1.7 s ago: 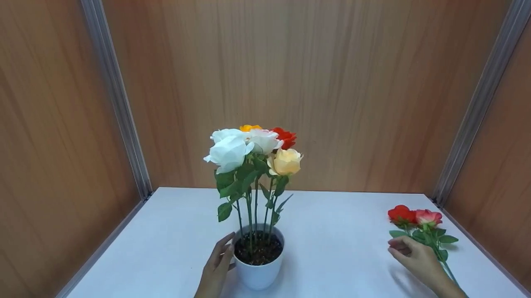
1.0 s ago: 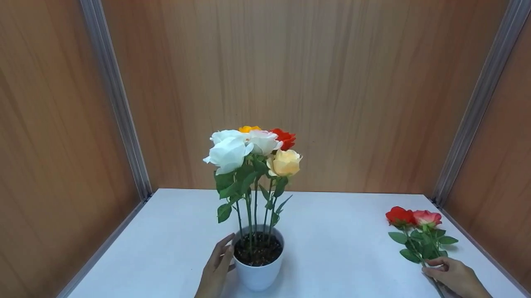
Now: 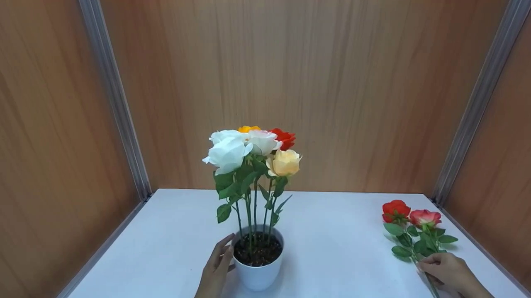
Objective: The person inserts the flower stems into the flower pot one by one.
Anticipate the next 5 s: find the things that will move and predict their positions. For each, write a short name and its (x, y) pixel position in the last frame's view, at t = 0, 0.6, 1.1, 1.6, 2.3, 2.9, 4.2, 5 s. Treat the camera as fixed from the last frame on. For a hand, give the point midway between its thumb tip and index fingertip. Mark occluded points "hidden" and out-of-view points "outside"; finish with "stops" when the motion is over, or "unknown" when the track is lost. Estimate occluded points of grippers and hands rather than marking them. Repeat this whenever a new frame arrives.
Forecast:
red rose with leafy stem: (407, 240) (390, 219) (367, 203) (335, 187) (286, 183) (267, 205) (263, 212) (262, 212)
right hand: (413, 267) (390, 248) (362, 233) (327, 225) (276, 221) (257, 230) (252, 242) (254, 243)

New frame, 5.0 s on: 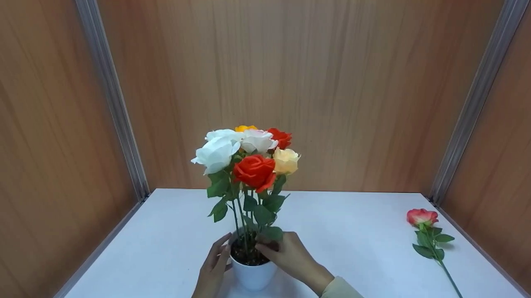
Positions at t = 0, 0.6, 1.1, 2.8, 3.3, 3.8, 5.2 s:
pink rose with leafy stem: (432, 244) (432, 244) (432, 244) hidden (432, 244) (427, 238) (340, 201)
right hand: (250, 243) (267, 241) (305, 243) unknown

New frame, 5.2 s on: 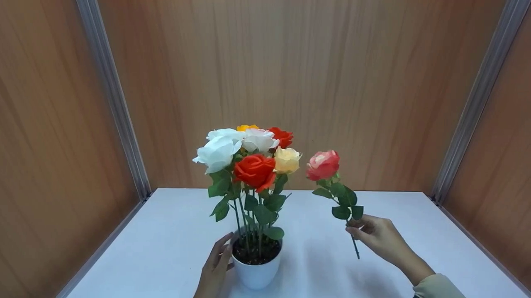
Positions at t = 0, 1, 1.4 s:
pink rose with leafy stem: (342, 199) (308, 182) hidden
right hand: (342, 228) (287, 216) unknown

